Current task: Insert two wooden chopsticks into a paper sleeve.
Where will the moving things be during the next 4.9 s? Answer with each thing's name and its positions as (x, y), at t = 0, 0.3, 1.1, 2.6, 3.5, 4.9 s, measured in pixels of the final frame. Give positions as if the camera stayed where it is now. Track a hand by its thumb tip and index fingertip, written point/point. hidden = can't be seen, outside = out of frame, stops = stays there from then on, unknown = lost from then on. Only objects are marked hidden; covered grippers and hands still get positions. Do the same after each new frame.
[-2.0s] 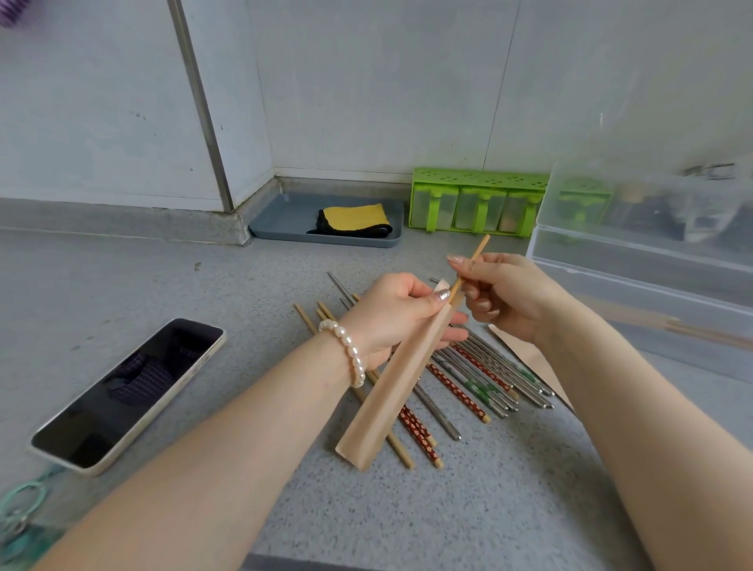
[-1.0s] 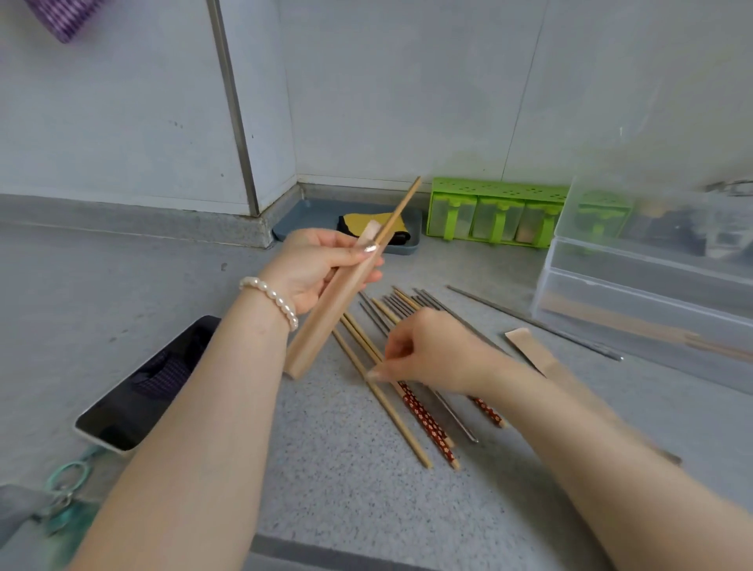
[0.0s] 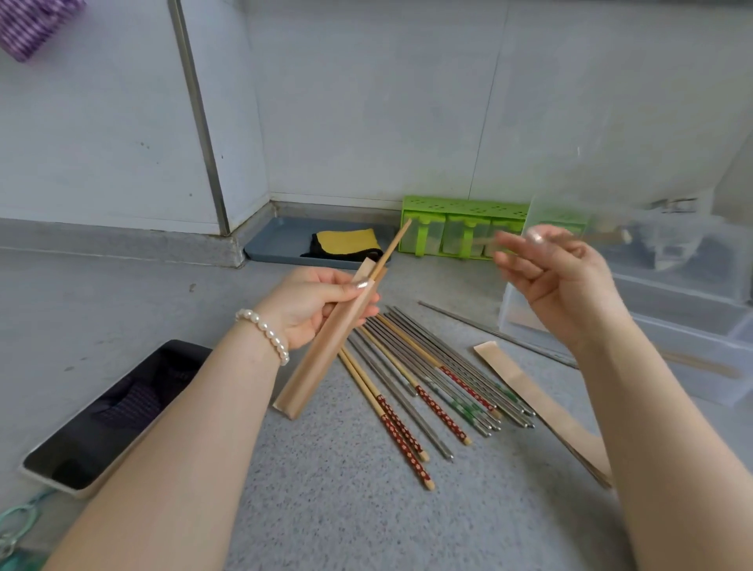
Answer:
brown paper sleeve: (328, 341) (334, 352) (346, 358) (350, 365) (368, 384) (572, 321)
plain wooden chopstick: (387, 255) (412, 282) (428, 312) (435, 300) (454, 324) (669, 348)
plain wooden chopstick: (518, 243) (545, 255) (523, 262) (435, 294) (454, 318) (670, 344)
left hand: (366, 291)/(371, 288) (379, 311)/(384, 308) (395, 332)/(401, 329) (406, 324)/(409, 318) (419, 351)/(422, 348) (417, 321)/(418, 322)
right hand: (521, 232)/(526, 231) (603, 217)/(581, 237) (560, 222)/(544, 245) (469, 281)/(457, 251) (475, 302)/(477, 298) (672, 287)/(669, 296)

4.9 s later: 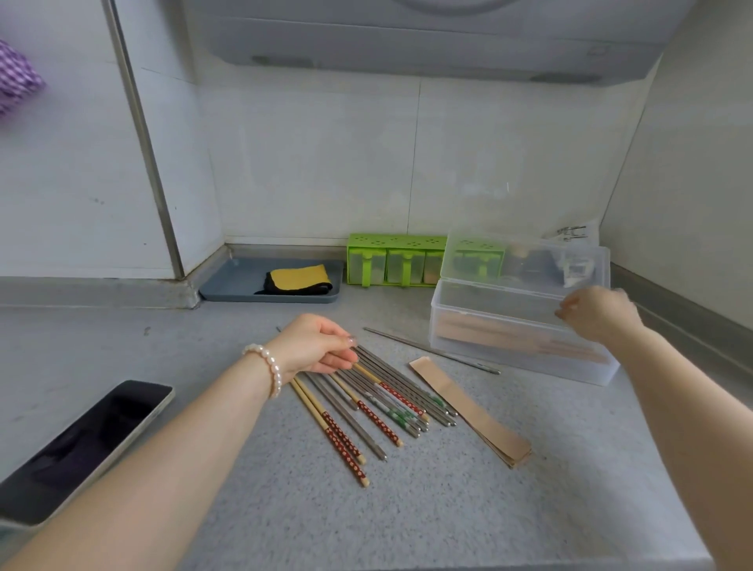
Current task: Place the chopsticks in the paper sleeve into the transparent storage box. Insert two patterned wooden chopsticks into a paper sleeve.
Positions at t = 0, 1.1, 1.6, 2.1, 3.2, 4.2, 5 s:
brown paper sleeve: (469, 409) (474, 414) (466, 407) (473, 382) (339, 475) (334, 457) (308, 376)
left hand: (355, 343)/(356, 344) (335, 361)/(350, 354) (340, 364)/(352, 359) (357, 361)/(371, 357) (326, 317)/(341, 332) (359, 337)/(358, 343) (328, 318)/(346, 336)
right hand: (559, 300)/(560, 307) (450, 397)/(476, 390) (415, 391)/(439, 382) (430, 362)/(435, 363) (362, 333)/(364, 341) (345, 402)/(357, 380) (374, 385)/(374, 385)

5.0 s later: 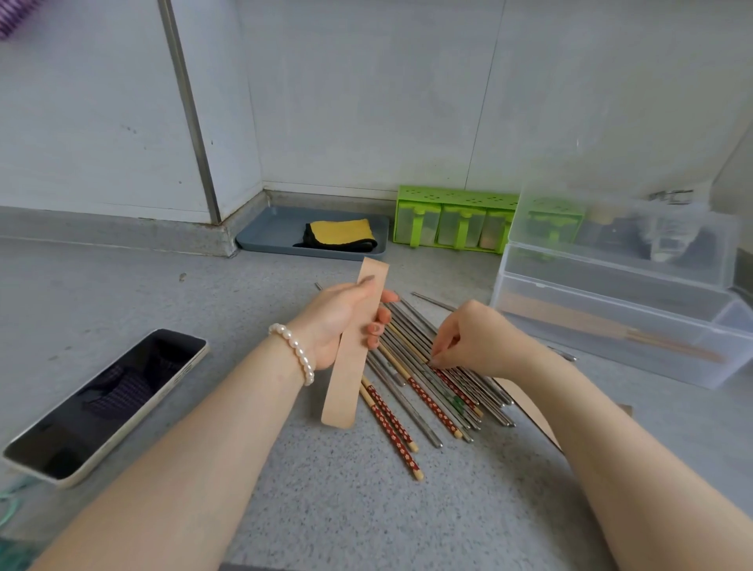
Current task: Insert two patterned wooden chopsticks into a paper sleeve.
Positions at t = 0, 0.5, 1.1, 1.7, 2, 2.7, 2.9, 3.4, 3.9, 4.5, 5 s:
brown paper sleeve: (354, 344) (357, 351) (370, 328) (379, 314) (373, 325) (369, 342) (361, 351) (368, 352) (374, 356) (367, 367) (411, 301)
red-patterned wooden chopstick: (432, 366) (425, 364) (460, 360) (618, 156) (575, 213) (588, 227) (580, 233) (601, 240) (584, 240) (580, 240) (586, 242)
left hand: (379, 278)/(399, 301) (382, 287)/(401, 310) (386, 246)/(418, 276) (421, 258)/(431, 261) (423, 275)/(428, 271) (417, 283)/(433, 285) (418, 282)/(436, 285) (422, 302)/(420, 280) (440, 318)/(436, 289) (444, 313)/(442, 289) (436, 301)/(440, 277)
right hand: (427, 360)/(427, 360) (419, 350)/(423, 352) (434, 348)/(443, 348) (636, 132)/(615, 142) (626, 178)/(585, 200) (637, 187)/(588, 215) (620, 191)/(575, 219) (646, 197)/(602, 225) (627, 192)/(583, 226) (621, 190)/(575, 224) (628, 192)/(584, 226)

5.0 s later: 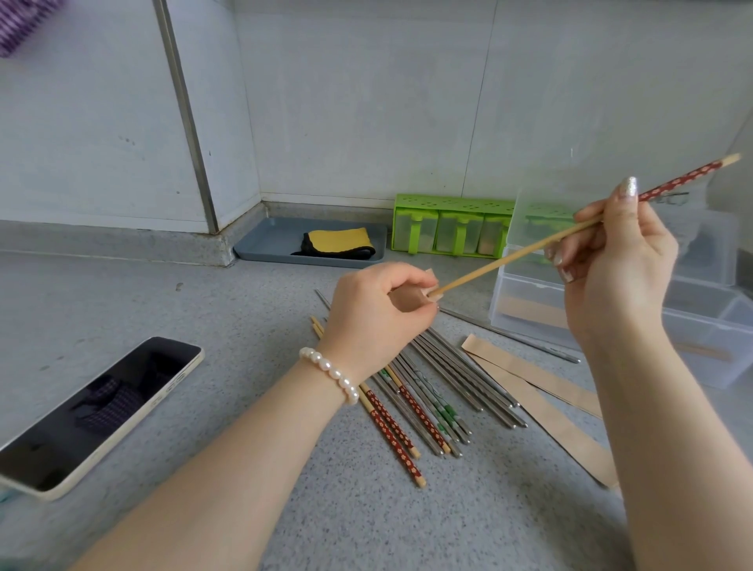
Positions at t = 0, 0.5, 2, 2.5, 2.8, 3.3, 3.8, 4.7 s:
brown paper sleeve: (409, 300) (418, 301) (391, 384) (385, 381) (363, 359) (345, 346) (329, 356) (359, 389)
red-patterned wooden chopstick: (585, 226) (567, 229) (479, 288) (455, 289) (422, 267) (397, 261) (389, 253) (458, 272)
red-patterned wooden chopstick: (367, 390) (367, 390) (367, 390) (367, 390) (367, 390) (376, 401) (464, 379) (682, 202)
left hand: (435, 301)/(438, 276) (448, 309)/(450, 277) (441, 324)/(457, 302) (432, 317)/(445, 289) (405, 291)/(418, 265) (381, 283)/(391, 259) (378, 289)/(378, 256) (423, 329)/(416, 260)
right hand: (625, 184)/(581, 218) (607, 189)/(570, 217) (502, 246)/(500, 253) (455, 265)/(458, 239) (481, 242)/(478, 253) (373, 413)/(388, 406) (442, 379)/(443, 373) outside

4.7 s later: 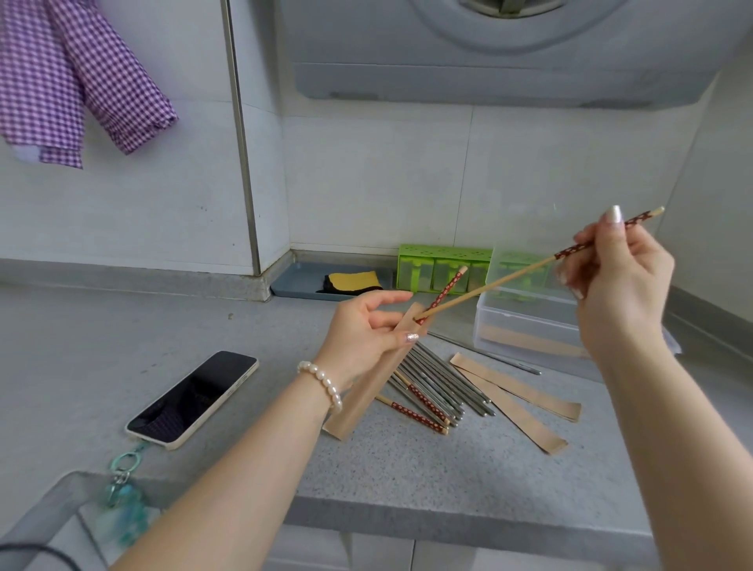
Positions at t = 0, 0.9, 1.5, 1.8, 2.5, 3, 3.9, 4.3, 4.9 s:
brown paper sleeve: (375, 376) (376, 397) (392, 400) (396, 401) (389, 402) (398, 406) (430, 371) (423, 372) (538, 270)
red-patterned wooden chopstick: (438, 300) (434, 327) (439, 336) (447, 323) (430, 315) (438, 323) (502, 292) (507, 316) (577, 284)
red-patterned wooden chopstick: (544, 261) (494, 257) (484, 267) (465, 294) (428, 315) (435, 323) (501, 292) (505, 313) (578, 281)
left hand: (416, 336)/(412, 293) (421, 340)/(417, 332) (418, 344)/(421, 337) (427, 330)/(429, 324) (413, 321)/(411, 308) (423, 324)/(419, 315) (413, 366)/(426, 365) (405, 360)/(412, 353) (489, 264)/(485, 267)
right hand: (615, 206)/(583, 239) (526, 176)/(524, 208) (505, 183)/(509, 218) (467, 233)/(485, 260) (445, 259)/(450, 273) (458, 284)/(451, 285) (530, 267)/(519, 272) (532, 300)/(532, 298) (572, 290)/(561, 273)

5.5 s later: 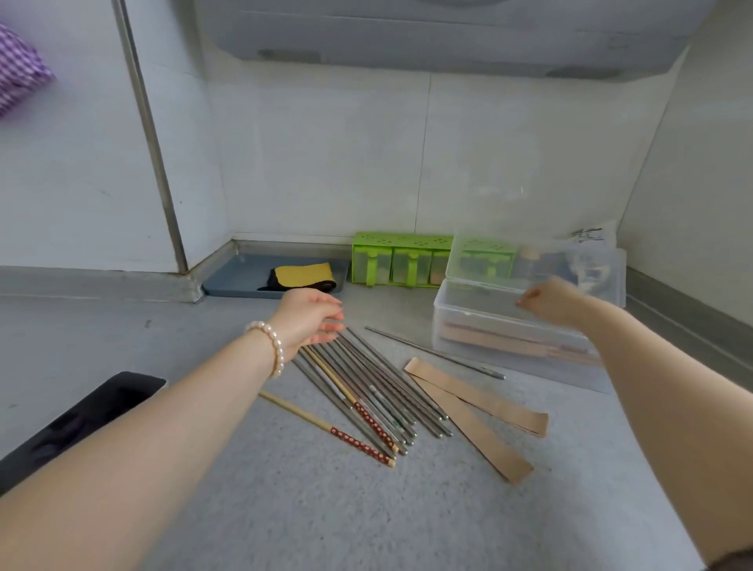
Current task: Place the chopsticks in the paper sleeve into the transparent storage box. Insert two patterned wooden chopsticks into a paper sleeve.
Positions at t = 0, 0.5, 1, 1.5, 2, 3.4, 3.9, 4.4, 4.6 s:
red-patterned wooden chopstick: (324, 425) (324, 425) (324, 425) (324, 425) (324, 425) (324, 425) (324, 425) (316, 426) (356, 381)
brown paper sleeve: (476, 396) (476, 396) (476, 396) (479, 406) (424, 365) (409, 334) (315, 408) (246, 427) (253, 420)
brown paper sleeve: hidden hidden hidden (482, 432) (421, 421) (466, 447) (406, 534) stops
left hand: (339, 310)/(343, 307) (313, 405)/(323, 400) (358, 394)/(362, 392) (343, 383)/(346, 385) (388, 338)/(396, 333) (446, 364)/(450, 356) (358, 324)/(379, 355) (286, 342)/(305, 366) (282, 323)/(314, 357)
right hand: (522, 299)/(530, 310) (401, 407)/(407, 403) (467, 437)/(492, 429) (454, 404)/(471, 388) (408, 350)/(410, 362) (477, 310)/(482, 304) (351, 330)/(358, 323) (323, 420)/(339, 410) (361, 371)/(363, 364)

